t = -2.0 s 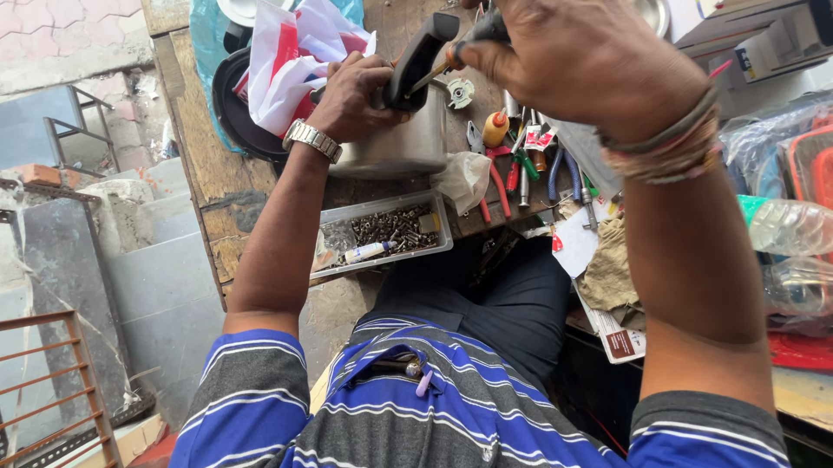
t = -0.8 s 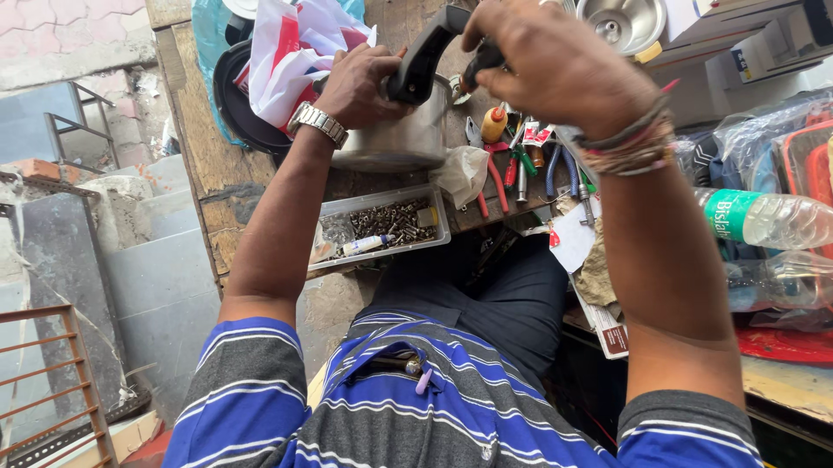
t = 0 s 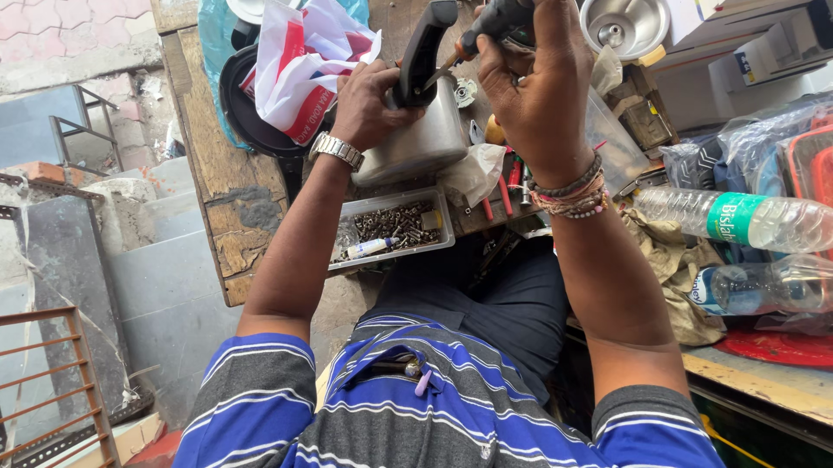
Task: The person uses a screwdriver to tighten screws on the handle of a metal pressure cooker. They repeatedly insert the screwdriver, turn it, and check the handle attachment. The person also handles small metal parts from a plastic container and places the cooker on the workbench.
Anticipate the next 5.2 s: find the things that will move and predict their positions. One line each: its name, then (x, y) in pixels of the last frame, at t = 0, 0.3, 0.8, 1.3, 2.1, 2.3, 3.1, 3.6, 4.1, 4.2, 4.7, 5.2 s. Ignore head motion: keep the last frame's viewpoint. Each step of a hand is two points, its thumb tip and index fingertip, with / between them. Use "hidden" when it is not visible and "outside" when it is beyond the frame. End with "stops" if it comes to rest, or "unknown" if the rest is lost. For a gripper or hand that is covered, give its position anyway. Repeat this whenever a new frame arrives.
black-handled screwdriver: (474, 39) (469, 34) (466, 35) (461, 19) (435, 40) (435, 39) (430, 44) (456, 6) (451, 40) (442, 45) (435, 43) (436, 42)
right hand: (481, 33)/outside (479, 34)/outside (474, 34)/outside outside outside/(460, 4) outside/(462, 1) outside outside/(450, 12) outside outside outside outside

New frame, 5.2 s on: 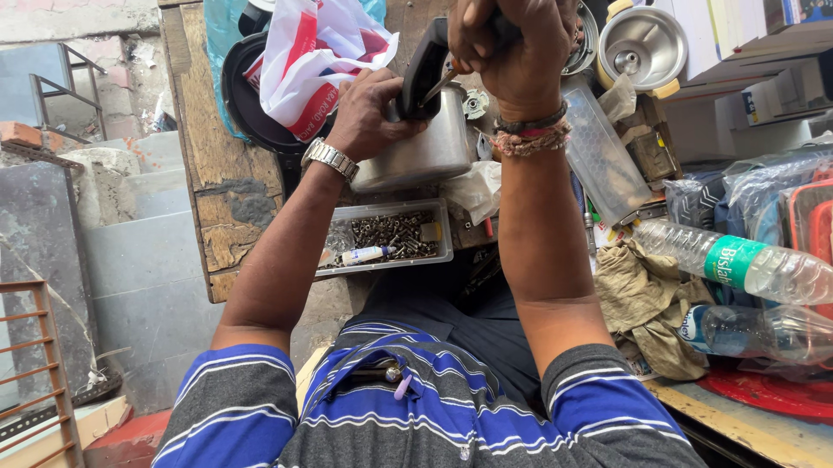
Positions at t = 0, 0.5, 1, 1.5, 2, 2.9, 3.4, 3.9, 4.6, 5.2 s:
metal pressure cooker with black handle: (416, 143) (420, 143) (428, 140) (431, 143) (427, 140) (406, 144) (412, 139) (393, 164) (427, 141) (425, 142)
black-handled screwdriver: (462, 62) (466, 62) (481, 59) (466, 58) (472, 37) (468, 43) (500, 47) (468, 2) (467, 44) (443, 66)
left hand: (426, 127)/(416, 98) (427, 126)/(417, 99) (422, 120)/(413, 99) (423, 124)/(412, 103) (417, 118)/(405, 98) (402, 116)/(395, 100) (400, 113)/(390, 92) (405, 117)/(393, 98) (425, 116)/(407, 98) (425, 115)/(408, 96)
right hand: outside/(479, 19) outside/(481, 15) outside/(464, 25) outside/(491, 5) outside outside (496, 2)/(444, 14) outside (521, 15)/(496, 24) (510, 12)/(471, 50)

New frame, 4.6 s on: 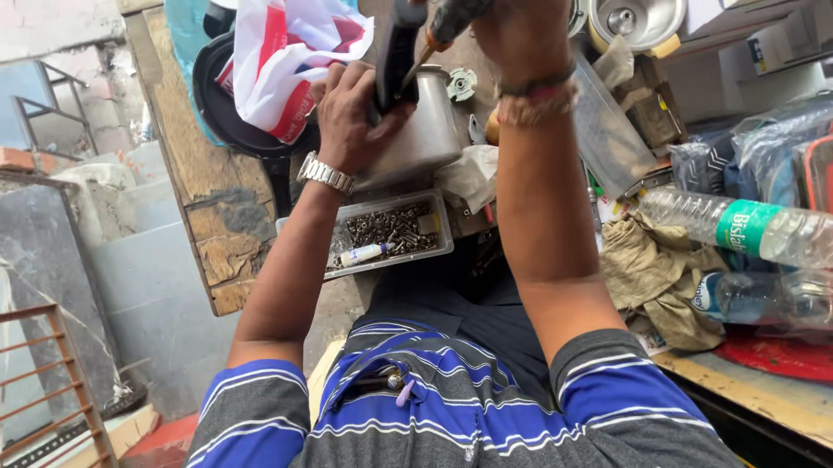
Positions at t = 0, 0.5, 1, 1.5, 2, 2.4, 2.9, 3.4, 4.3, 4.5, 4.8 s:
black-handled screwdriver: (442, 29) (416, 60) (436, 57) (424, 61) (412, 64) (407, 49) (439, 34) (405, 60) (410, 48) (446, 28) hidden
left hand: (410, 106)/(388, 89) (409, 105)/(390, 86) (403, 107)/(386, 87) (411, 106)/(387, 85) (406, 104)/(386, 86) (405, 108)/(385, 90) (403, 104)/(380, 85) (404, 106)/(383, 84) (420, 109)/(393, 85) (427, 111)/(395, 81) (426, 103)/(400, 81)
right hand: outside/(472, 2) outside/(446, 37) outside unknown

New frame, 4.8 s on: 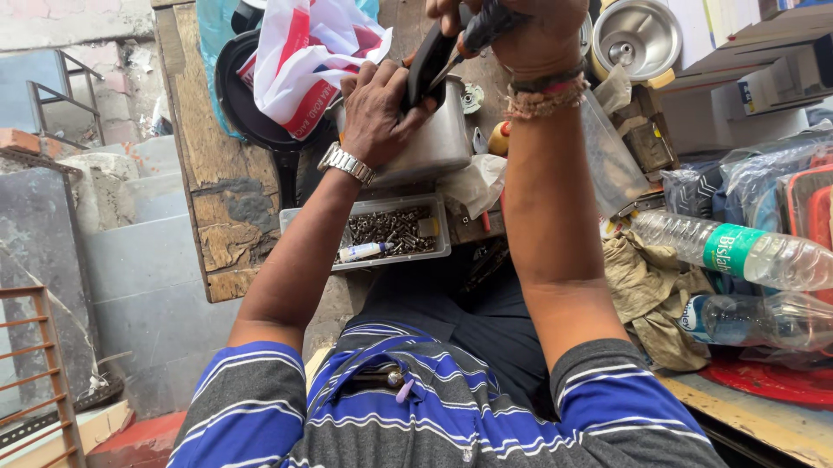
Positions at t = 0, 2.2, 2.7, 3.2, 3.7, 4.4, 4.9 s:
black-handled screwdriver: hidden (473, 45) (454, 52) (480, 48) (461, 36) (455, 52) (476, 47)

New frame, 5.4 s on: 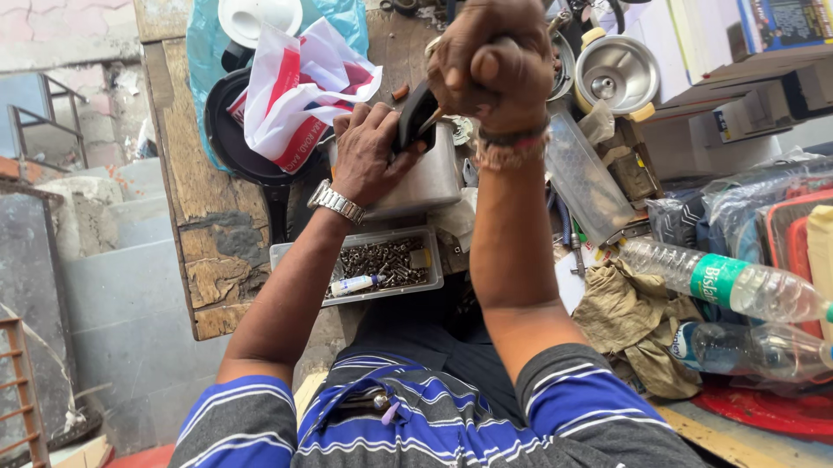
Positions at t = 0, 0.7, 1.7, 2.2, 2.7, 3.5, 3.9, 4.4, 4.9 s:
black-handled screwdriver: (442, 109) (455, 106) (452, 116) (456, 99) (444, 95) (456, 84) (478, 102) (601, 223) (549, 214)
left hand: (424, 150)/(406, 123) (419, 148)/(398, 129) (410, 151)/(398, 123) (409, 150)/(394, 128) (415, 156)/(397, 133) (411, 158)/(387, 134) (415, 153)/(387, 124) (412, 146)/(374, 115) (330, 114)/(365, 93)
right hand: (500, 72)/(463, 85) (519, 28)/(499, 49) (533, 64)/(484, 93) (490, 63)/(445, 82) (458, 57)/(445, 64) (515, 1)/(497, 41) (491, 46)/(490, 49) (625, 240)/(623, 232) (545, 225)/(556, 210)

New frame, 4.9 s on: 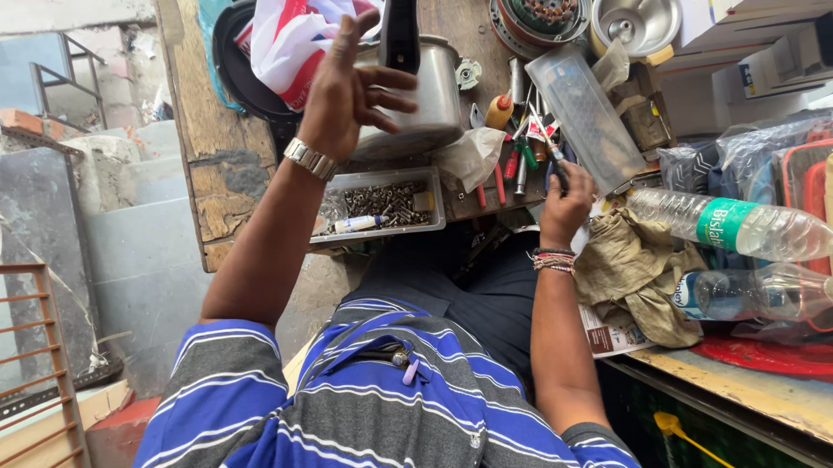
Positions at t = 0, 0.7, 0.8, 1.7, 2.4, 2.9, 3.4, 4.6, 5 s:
metal pressure cooker with black handle: (411, 101) (395, 120) (390, 108) (411, 21) (406, 19) (431, 114) (415, 82) (407, 122) (412, 121)
black-handled screwdriver: (556, 159) (550, 163) (550, 163) (550, 163) (550, 163) (551, 169) (572, 153) (548, 63) (461, 31)
left hand: (332, 25)/(370, 15) (385, 169)/(388, 146) (377, 198)/(374, 161) (383, 139)/(381, 133) (363, 144)/(349, 94) (367, 10)/(420, 51) (414, 21)/(398, 30) (421, 107)/(402, 62) (426, 102)/(403, 66)
right hand: (552, 172)/(564, 156) (537, 177)/(566, 150) (542, 180)/(578, 153) (518, 275)/(537, 258) (516, 259)/(529, 243) (530, 182)/(562, 158) (570, 168)/(585, 149) (675, 53)/(611, 15) outside

